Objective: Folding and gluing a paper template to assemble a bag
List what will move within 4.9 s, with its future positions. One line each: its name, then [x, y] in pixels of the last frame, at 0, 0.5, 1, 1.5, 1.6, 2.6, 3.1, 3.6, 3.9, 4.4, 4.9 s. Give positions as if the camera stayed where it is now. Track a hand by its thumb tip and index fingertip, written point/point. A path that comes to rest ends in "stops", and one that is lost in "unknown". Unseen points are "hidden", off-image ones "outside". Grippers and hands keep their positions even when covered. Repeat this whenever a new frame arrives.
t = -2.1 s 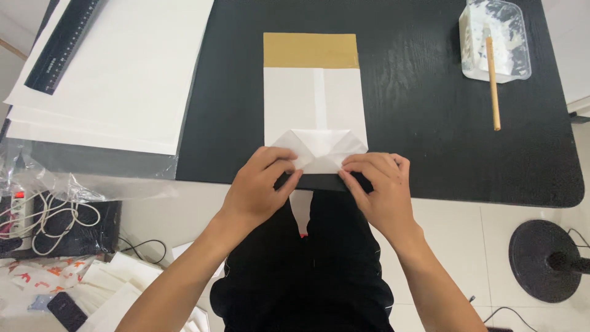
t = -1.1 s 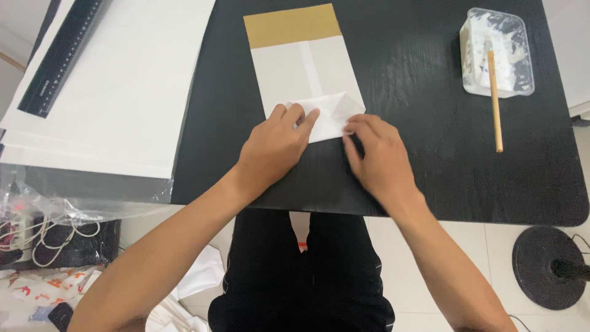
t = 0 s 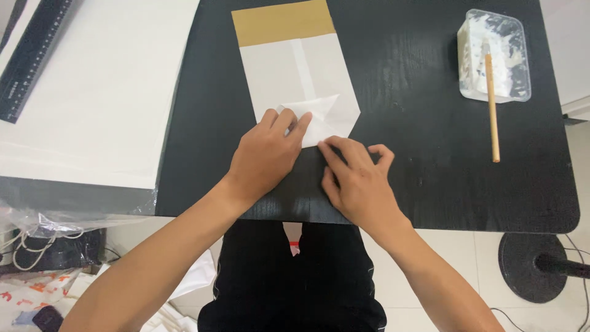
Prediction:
wooden glue brush: [491, 101] [491, 101] [491, 101] [559, 76] [571, 65] [563, 54] [571, 50] [581, 37] [516, 96] [475, 151] [471, 154]
left hand: [297, 129]/[306, 118] [303, 138]/[303, 114] [290, 146]/[287, 149] [291, 142]/[290, 147] [290, 142]/[289, 150] [293, 142]/[292, 146] [294, 141]/[292, 145] [293, 142]/[292, 147] [295, 143]/[293, 147] [298, 143]/[295, 149] [305, 154]/[307, 143]
right hand: [332, 170]/[322, 149] [367, 163]/[354, 142] [467, 140]/[515, 105] [545, 66]/[545, 65] [568, 59]/[565, 60] [566, 51]/[563, 52] [564, 48]/[560, 47] outside [560, 99]/[552, 97] [462, 150]/[460, 148] [458, 153]/[456, 151]

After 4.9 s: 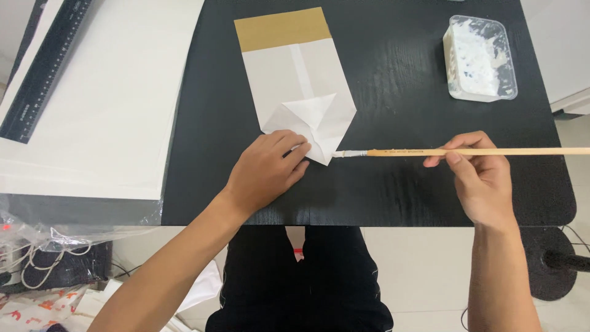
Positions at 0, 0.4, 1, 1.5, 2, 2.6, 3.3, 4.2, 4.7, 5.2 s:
wooden glue brush: [463, 152] [465, 154] [458, 161] [460, 161] [461, 158] [459, 166] [458, 168] [455, 178] [457, 162] [453, 163]
left hand: [304, 160]/[305, 149] [307, 159]/[308, 155] [316, 153]/[317, 153] [312, 151]/[307, 158] [313, 153]/[306, 159] [308, 151]/[302, 164] stops
right hand: [449, 151]/[448, 150] [454, 154]/[453, 151] [450, 159]/[445, 156] [449, 159]/[446, 159] [450, 157]/[448, 156] [448, 162]/[447, 160] [444, 167]/[446, 164] [436, 178]/[438, 175] [447, 161]/[449, 157] [433, 157]/[435, 160]

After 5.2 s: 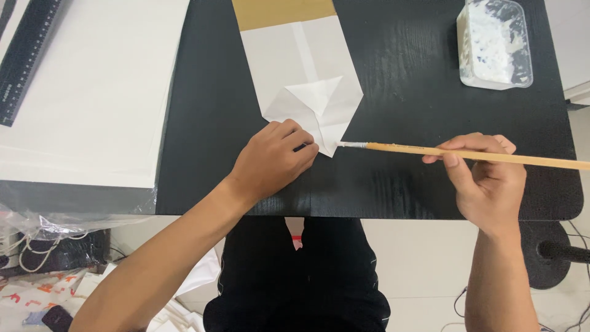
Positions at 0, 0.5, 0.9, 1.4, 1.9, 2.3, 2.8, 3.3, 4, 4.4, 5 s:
wooden glue brush: [465, 155] [465, 153] [466, 151] [466, 155] [464, 160] [467, 156] [462, 168] [465, 160] [463, 160] [461, 163] [467, 156]
right hand: [445, 148]/[446, 152] [443, 146]/[442, 149] [444, 145]/[443, 145] [441, 147]/[442, 148] [440, 155]/[441, 155] [448, 150]/[450, 151] [441, 164]/[446, 163] [441, 156]/[446, 157] [439, 156]/[445, 158] [436, 158]/[440, 160] [443, 149]/[448, 152]

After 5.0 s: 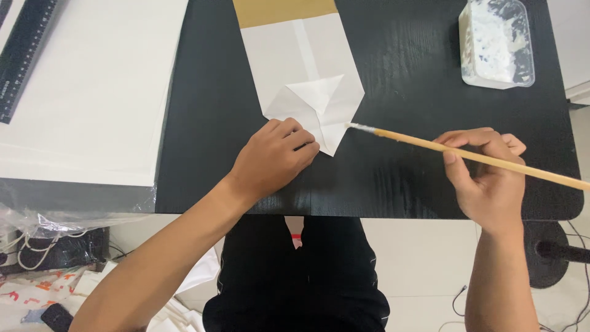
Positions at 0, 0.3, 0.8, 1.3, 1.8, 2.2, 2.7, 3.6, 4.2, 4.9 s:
white paper bag with brown band: [300, 61] [299, 61] [299, 60] [299, 60] [300, 61] [299, 61] [301, 62] [306, 52] stops
wooden glue brush: [468, 155] [471, 146] [467, 146] [469, 149] [470, 153] [476, 149] [575, 57] [574, 56] [527, 56] [461, 56]
left hand: [310, 138]/[304, 152] [312, 141]/[304, 152] [310, 139]/[303, 152] [312, 139]/[303, 153] [313, 141]/[304, 152] [314, 140]/[303, 153] [293, 132]/[285, 142] [276, 127]/[284, 122] [258, 121]/[272, 116] [248, 123]/[268, 114]
right hand: [444, 148]/[448, 151] [467, 140]/[471, 138] [458, 135]/[451, 142] [454, 136]/[444, 149] [452, 139]/[445, 150] [467, 134]/[459, 145] outside [575, 61]/[574, 55] unknown

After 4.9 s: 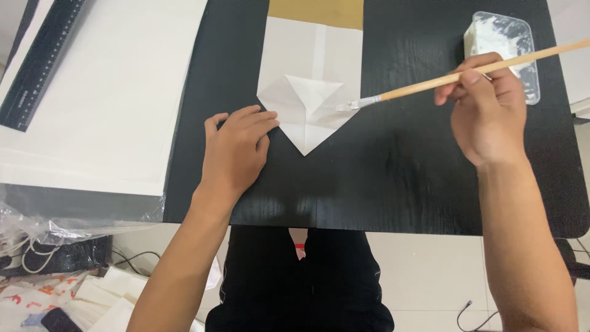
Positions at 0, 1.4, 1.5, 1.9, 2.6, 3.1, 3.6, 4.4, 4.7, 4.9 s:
wooden glue brush: [466, 75] [404, 64] [406, 68] [417, 77] [412, 93] [410, 93] [405, 131] [397, 162] [401, 171] [408, 185]
left hand: [256, 134]/[276, 126] [251, 131]/[271, 113] stops
right hand: [463, 72]/[460, 75] [356, 84]/[352, 88] [357, 89]/[353, 91] [364, 98]/[360, 98] [355, 112]/[346, 114] [347, 109]/[342, 108] [345, 130]/[340, 132] [345, 152]/[330, 146] [345, 164]/[332, 159] [350, 174]/[338, 171]

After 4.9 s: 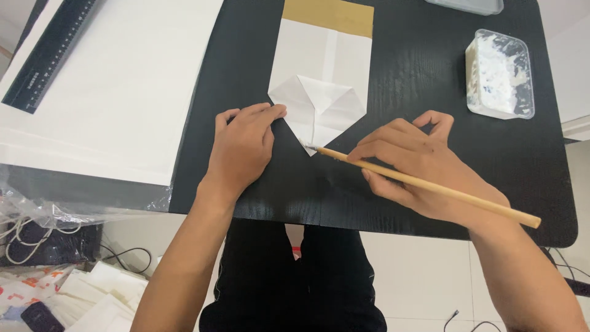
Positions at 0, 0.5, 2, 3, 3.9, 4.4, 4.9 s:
wooden glue brush: [419, 183] [419, 153] [423, 150] [450, 182] [412, 173] [402, 196] [427, 190]
right hand: [364, 170]/[351, 167] [358, 143]/[351, 141] [349, 141]/[347, 144] [390, 161]/[388, 167] [348, 150]/[346, 153] [346, 165]/[347, 170] [348, 155]/[350, 158]

